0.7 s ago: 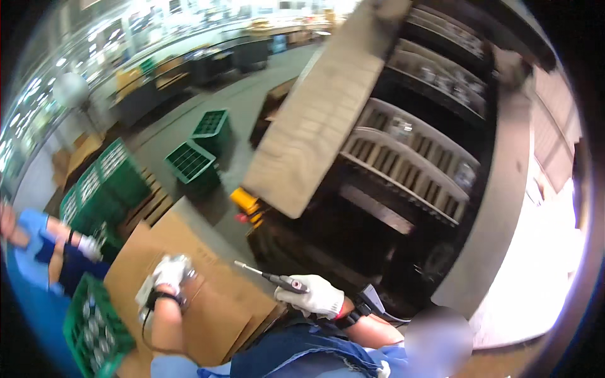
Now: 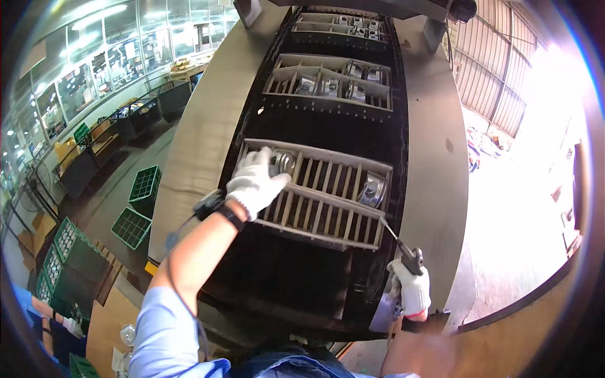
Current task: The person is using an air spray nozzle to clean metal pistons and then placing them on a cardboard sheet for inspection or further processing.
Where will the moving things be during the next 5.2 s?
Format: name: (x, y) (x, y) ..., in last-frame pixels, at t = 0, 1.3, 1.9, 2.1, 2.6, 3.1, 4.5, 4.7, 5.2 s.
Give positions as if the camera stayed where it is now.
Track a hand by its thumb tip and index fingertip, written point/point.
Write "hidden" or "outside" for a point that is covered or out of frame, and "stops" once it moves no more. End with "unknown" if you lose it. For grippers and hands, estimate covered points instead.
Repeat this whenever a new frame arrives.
air spray nozzle gun: (407, 255) (233, 328) (206, 351) (232, 330) (419, 273) (419, 278) (208, 371) outside outside
shiny metal piston: (281, 163) (164, 303) (149, 337) (144, 340) (139, 332) stops
shiny metal piston: (372, 191) (372, 191) (372, 191) (372, 191) (372, 191) (380, 196) (151, 365) (159, 372) (158, 376)
left hand: (283, 177)/(267, 150) (165, 290)/(182, 287) (144, 331)/(142, 329) (142, 333)/(132, 334) (307, 256)/(308, 225) (384, 208)/(370, 172) (144, 357)/(141, 351) (156, 369)/(148, 361) (140, 373)/(134, 371)
right hand: (395, 264)/(392, 269) (228, 342)/(229, 346) (208, 365)/(213, 362) (227, 343)/(232, 337) (405, 278)/(404, 281) (401, 282)/(403, 275) outside outside outside

